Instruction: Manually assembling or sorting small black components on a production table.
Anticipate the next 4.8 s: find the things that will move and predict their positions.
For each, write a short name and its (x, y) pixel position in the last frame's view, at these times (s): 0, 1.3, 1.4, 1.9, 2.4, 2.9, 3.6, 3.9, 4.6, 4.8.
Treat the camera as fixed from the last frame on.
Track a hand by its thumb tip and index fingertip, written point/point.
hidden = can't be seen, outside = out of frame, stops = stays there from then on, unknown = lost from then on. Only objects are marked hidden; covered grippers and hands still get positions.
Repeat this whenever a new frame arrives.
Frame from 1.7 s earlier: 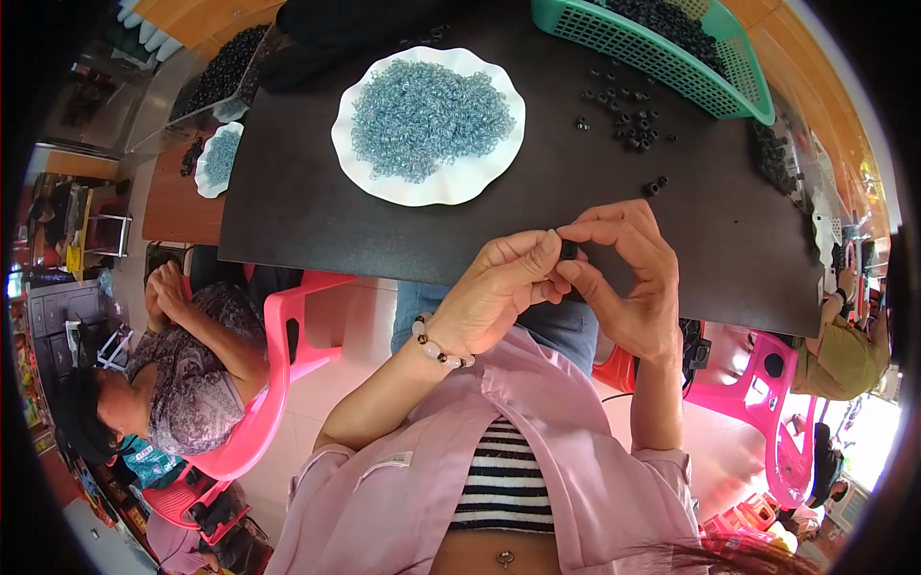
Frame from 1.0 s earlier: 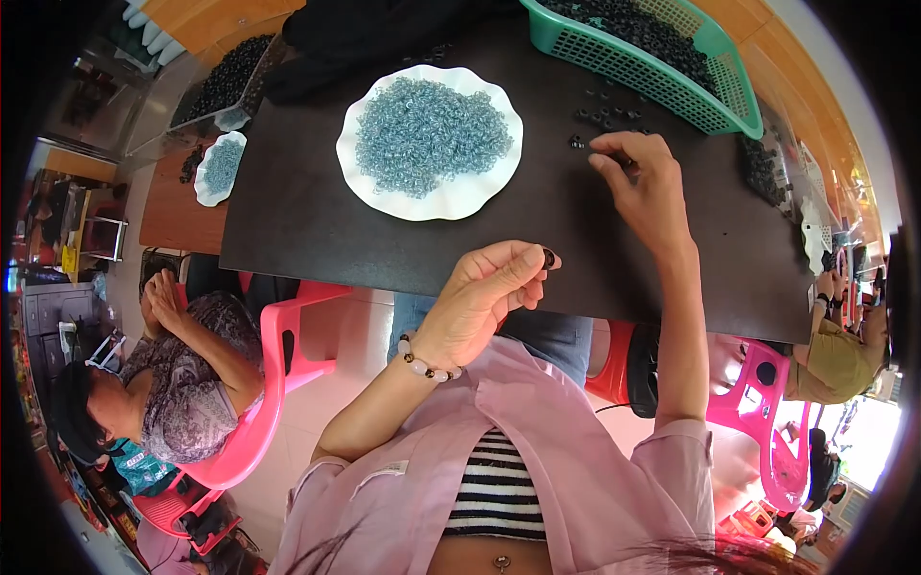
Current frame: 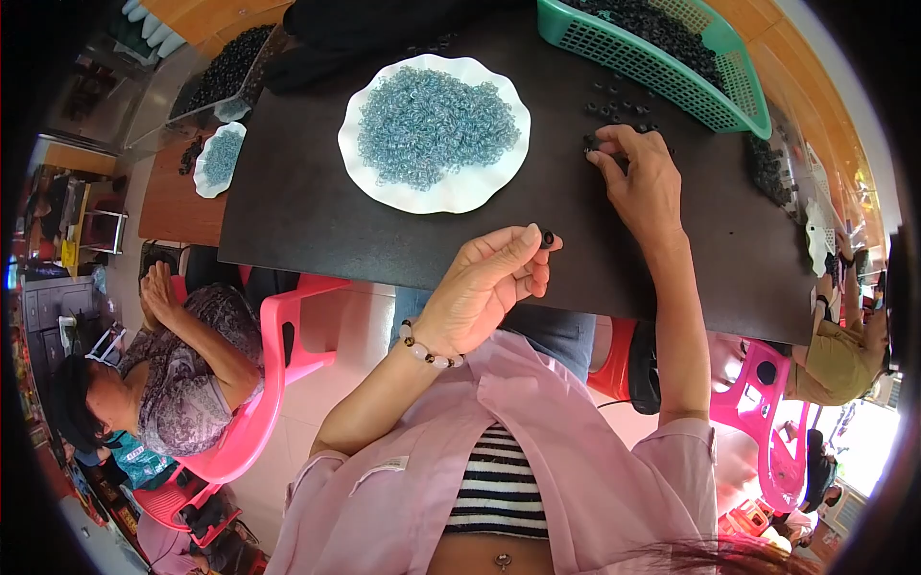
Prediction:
black plastic housing: (547, 239) (545, 248) (544, 247) (536, 244) (539, 249) (557, 261) (558, 278) (560, 285) (573, 356) (580, 404)
small black cap: (590, 144) (581, 139) (581, 139) (583, 136) (601, 165) (591, 259) (576, 290) (575, 296) (582, 371) (588, 422)
left hand: (524, 231)/(550, 248) (527, 240)/(548, 252) (524, 242)/(548, 249) (516, 239)/(542, 252) (519, 242)/(546, 257) (538, 261)/(560, 265) (540, 275)/(557, 283) (544, 285)/(561, 285) (565, 357)/(567, 350) (563, 413)/(571, 386)
right hand: (601, 154)/(605, 134) (553, 262)/(549, 234) (555, 263)/(552, 231) (602, 132)/(607, 123) (610, 164)/(603, 156) (598, 256)/(590, 242) (585, 286)/(579, 268) (581, 289)/(578, 275) (582, 371)/(561, 331) (584, 417)/(568, 384)

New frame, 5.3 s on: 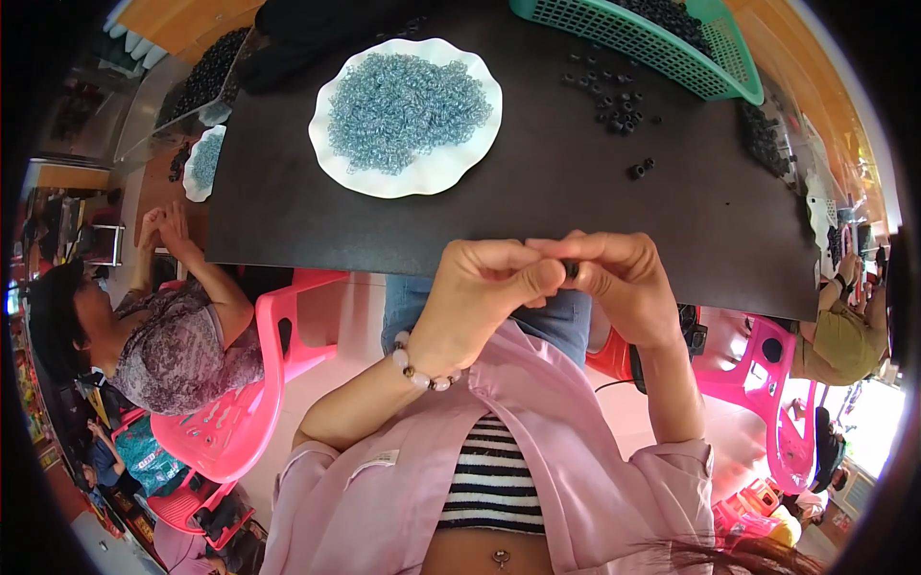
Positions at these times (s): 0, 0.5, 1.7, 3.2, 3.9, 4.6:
black plastic housing: (636, 171) (636, 171) (636, 171) (580, 239) (551, 241) (569, 256)
left hand: (560, 275)/(559, 283) (554, 259)/(556, 268) (521, 214)/(543, 236) (564, 241)/(578, 233) (532, 239)/(558, 250) (551, 255)/(556, 242)
right hand: (571, 279)/(546, 252) (599, 253)/(548, 233) (821, 128)/(821, 124) (595, 252)/(608, 230) (554, 266)/(558, 236) (563, 275)/(573, 249)

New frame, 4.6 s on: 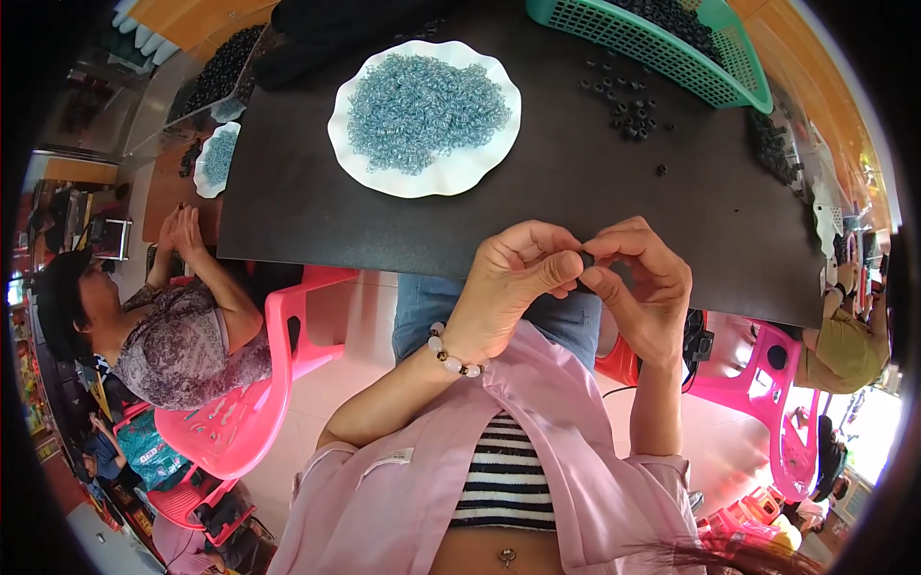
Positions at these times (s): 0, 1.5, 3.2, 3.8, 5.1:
black plastic housing: (584, 260) (574, 261) (493, 238) (485, 222) (529, 231)
tiny translucent blue ring: hidden hidden (439, 153) (507, 209) (524, 234)
left hand: (573, 254)/(576, 243) (551, 258)/(570, 246) (485, 235)/(514, 240) (473, 225)/(504, 218) (506, 230)/(529, 232)
right hand: (583, 276)/(593, 250) (587, 257)/(579, 240) (465, 146)/(454, 147) (529, 210)/(520, 197) (680, 159)/(688, 170)

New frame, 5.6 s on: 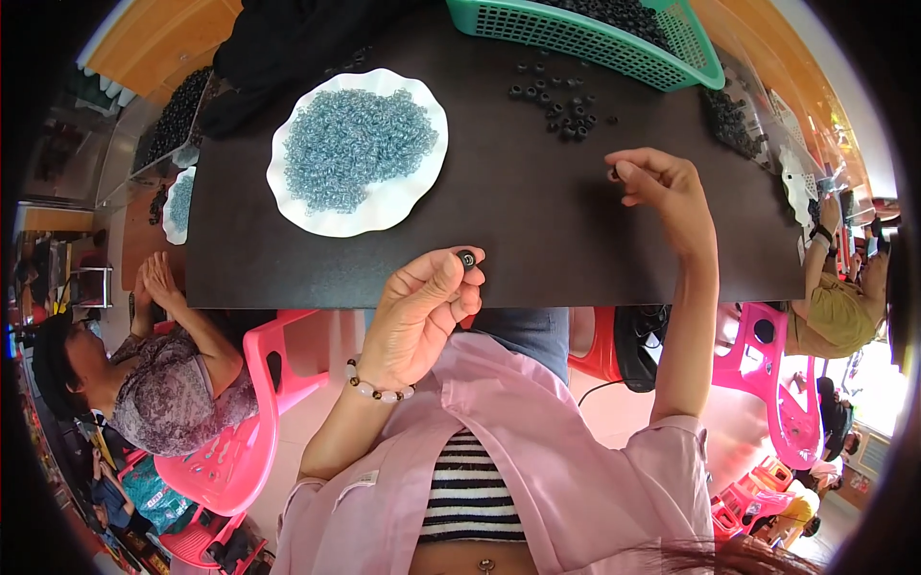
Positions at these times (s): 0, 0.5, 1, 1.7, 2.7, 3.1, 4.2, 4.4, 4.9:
black plastic housing: (466, 260) (478, 265) (481, 268) (482, 277) (501, 342) (514, 389) (508, 304) (516, 301) (800, 97)
small black cap: (614, 174) (565, 239) (516, 266) (493, 278) (510, 343) (522, 389) (518, 304) (529, 299) hidden
left hand: (445, 260)/(473, 255) (455, 266)/(483, 260) (458, 268)/(488, 264) (461, 282)/(487, 270) (493, 338)/(508, 324) (505, 398)/(514, 379) (497, 306)/(503, 298) (502, 301)/(510, 300) (477, 275)/(496, 252)
right hand: (618, 169)/(611, 161) (574, 230)/(559, 214) (520, 273)/(525, 221) (507, 284)/(500, 253) (512, 362)/(481, 321) (522, 399)/(493, 368) (507, 328)/(501, 287) (512, 318)/(511, 284) (791, 98)/(792, 90)

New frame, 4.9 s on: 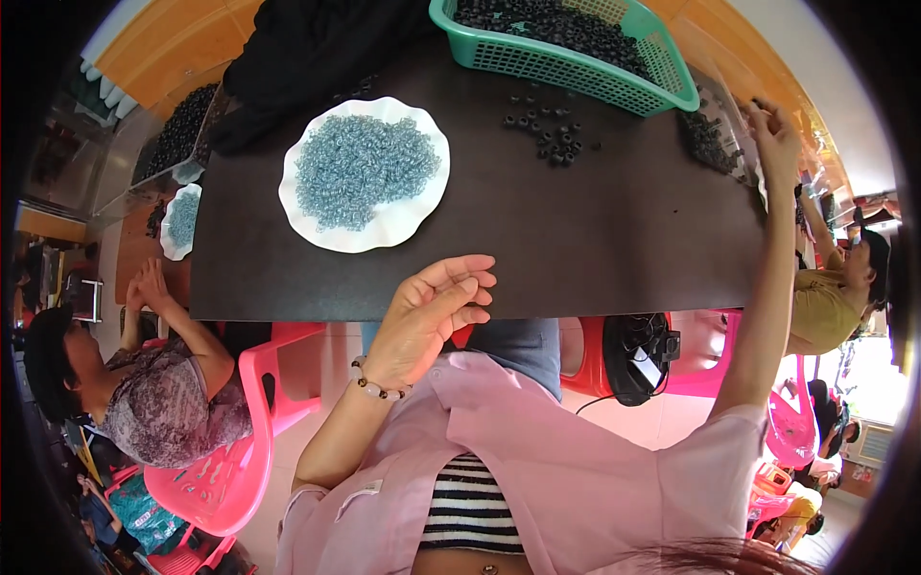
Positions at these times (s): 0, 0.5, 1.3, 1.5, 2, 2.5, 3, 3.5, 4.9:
black plastic housing: hidden hidden (583, 167) (556, 220) (492, 271) (490, 267) (491, 254) (454, 270) (453, 287)
small black cap: hidden hidden hidden hidden hidden hidden (507, 246) (510, 216) (509, 199)
left hand: (472, 281)/(487, 263) (472, 282)/(487, 264) (483, 288)/(497, 277) (495, 268)/(511, 260) (489, 279)/(487, 255) (483, 262)/(478, 243) (484, 260)/(481, 242) (424, 254)/(469, 262) (431, 287)/(459, 288)
right hand: (753, 107)/(754, 100) (695, 100)/(694, 87) (590, 175)/(589, 162) (564, 221)/(559, 207) (506, 275)/(505, 260) (494, 264)/(498, 245) (512, 254)/(511, 247) (520, 217)/(518, 212) (467, 292)/(455, 272)

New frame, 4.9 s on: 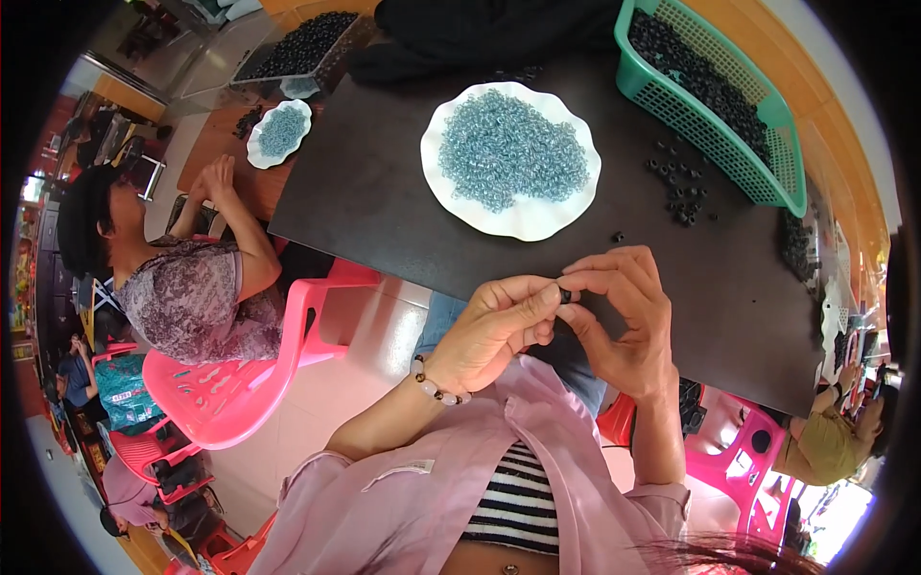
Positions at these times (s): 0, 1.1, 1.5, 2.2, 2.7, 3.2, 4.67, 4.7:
black plastic housing: (564, 295) (526, 262) (517, 244) (520, 248) (535, 261) (541, 268) (547, 266) (550, 267)
small black cap: (617, 237) (617, 237) (617, 237) (617, 237) (617, 237) (617, 237) (630, 261) (628, 266)
tiny translucent blue ring: hidden (542, 189) (531, 201) (525, 242) (536, 253) hidden (549, 266) (552, 268)
left hand: (544, 286)/(565, 298) (513, 261)/(537, 267) (502, 242)/(526, 251) (506, 245)/(529, 241) (526, 262)/(543, 252) (537, 271)/(552, 262) (536, 261)/(557, 270) (538, 263)/(559, 271)
right hand: (576, 305)/(576, 282) (568, 192)/(554, 181) (552, 196)/(546, 190) (557, 244)/(548, 231) (564, 260)/(562, 247) (568, 268)/(571, 255) (634, 242)/(626, 240) (633, 247)/(625, 244)

